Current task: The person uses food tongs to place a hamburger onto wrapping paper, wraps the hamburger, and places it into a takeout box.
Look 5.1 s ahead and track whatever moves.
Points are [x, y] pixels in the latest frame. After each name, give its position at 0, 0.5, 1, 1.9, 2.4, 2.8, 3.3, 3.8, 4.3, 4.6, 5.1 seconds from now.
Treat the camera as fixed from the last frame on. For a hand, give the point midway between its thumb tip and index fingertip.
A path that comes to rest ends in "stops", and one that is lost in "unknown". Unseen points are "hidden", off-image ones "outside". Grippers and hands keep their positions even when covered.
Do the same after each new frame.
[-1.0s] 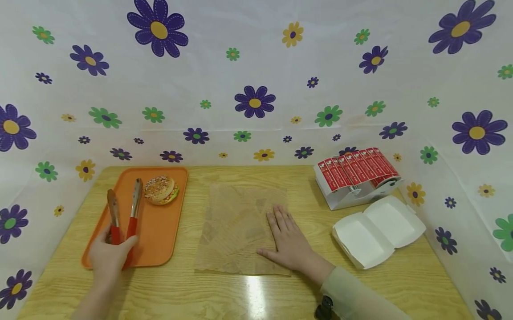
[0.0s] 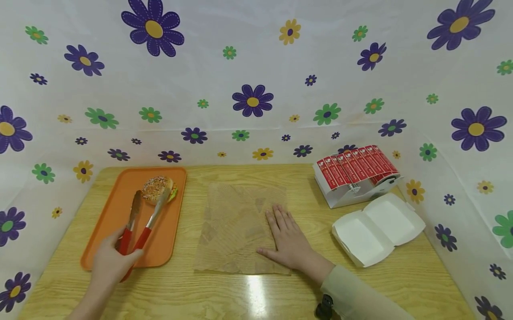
red-handled metal tongs: [141, 229] [143, 226] [145, 226] [136, 222] [164, 228] [192, 232] [209, 237] [212, 243] [204, 243] [193, 233] [169, 217]
sesame-bun hamburger: [159, 190] [159, 189] [159, 189] [158, 184] [196, 189] [225, 198] [245, 208] [247, 217] stops
left hand: [140, 235] [143, 232] [149, 232] [138, 229] [167, 232] [193, 234] [208, 239] [210, 246] [203, 246] [192, 237] [169, 222]

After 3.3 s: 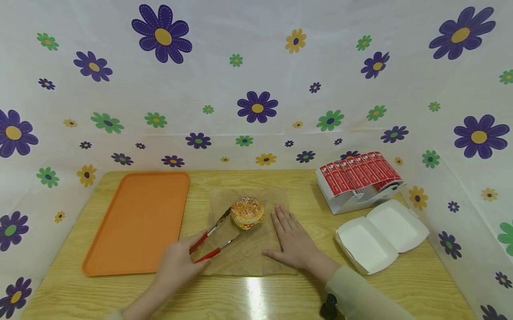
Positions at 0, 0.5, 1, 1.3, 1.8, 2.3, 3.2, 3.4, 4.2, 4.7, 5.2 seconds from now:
red-handled metal tongs: [212, 242] [215, 248] [207, 248] [196, 238] [172, 222] [144, 216] [136, 224] stops
sesame-bun hamburger: [248, 212] [250, 222] stops
left hand: [211, 244] [213, 251] [206, 251] [195, 242] [172, 226] [146, 221] [140, 228] [137, 222] [188, 198] [212, 197] [221, 198]

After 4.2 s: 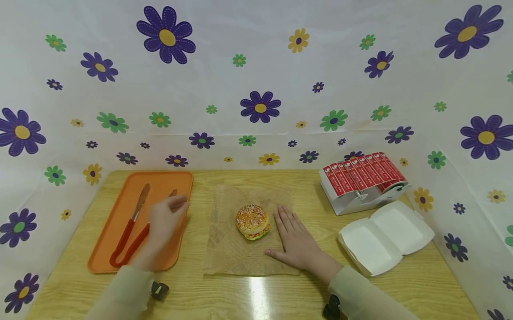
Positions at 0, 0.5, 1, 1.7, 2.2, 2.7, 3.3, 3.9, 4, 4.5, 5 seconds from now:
left hand: [191, 198] [215, 197] [224, 198] [243, 202] [252, 219] [253, 226] [254, 228] [253, 228] [253, 228] [252, 224] [248, 226]

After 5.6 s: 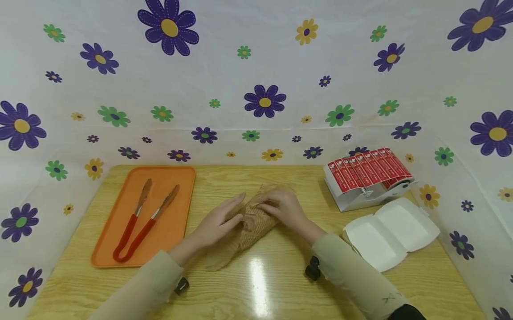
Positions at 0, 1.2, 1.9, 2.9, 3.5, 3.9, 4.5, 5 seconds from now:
left hand: [246, 203] [254, 226] [253, 230] [252, 229] [252, 230] stops
right hand: [259, 203] [257, 201] [282, 184] [286, 193] [287, 196] [280, 195] [260, 202] [254, 208]

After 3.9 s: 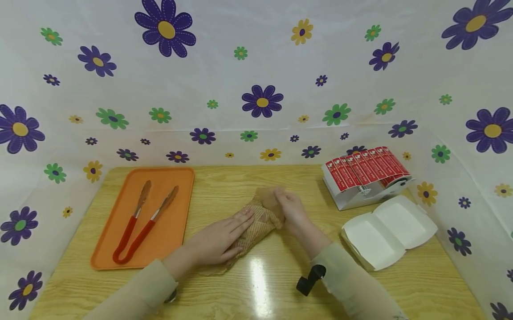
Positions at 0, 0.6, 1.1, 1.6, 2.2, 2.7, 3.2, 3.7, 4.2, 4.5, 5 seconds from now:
brown wrapping paper: [252, 227] [249, 230] [244, 232] [238, 235] [243, 234] [251, 232] [249, 232] [249, 233] [250, 232] [254, 228] [254, 224]
left hand: [251, 230] [251, 232] [249, 233] [243, 228] [242, 239] [249, 236] [227, 244] [230, 254] [236, 237] [246, 217] [255, 203]
right hand: [279, 194] [258, 202] [253, 207] [247, 222] [250, 225] [260, 223] stops

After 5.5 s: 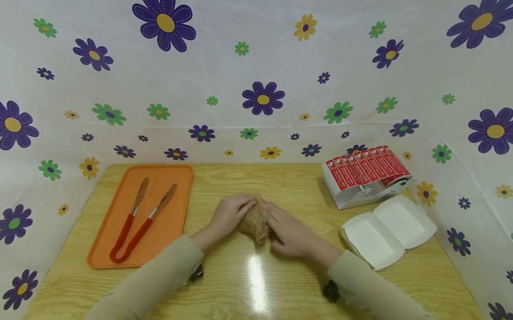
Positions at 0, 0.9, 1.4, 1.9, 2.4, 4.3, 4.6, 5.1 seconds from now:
red sticker label: [336, 176] [336, 176] [336, 176] [336, 176] [336, 176] [338, 164] stops
left hand: [258, 200] [263, 207] [263, 208] [261, 207] [263, 233] unknown
right hand: [266, 220] [262, 215] [268, 217] [267, 219] [268, 221] [335, 159] stops

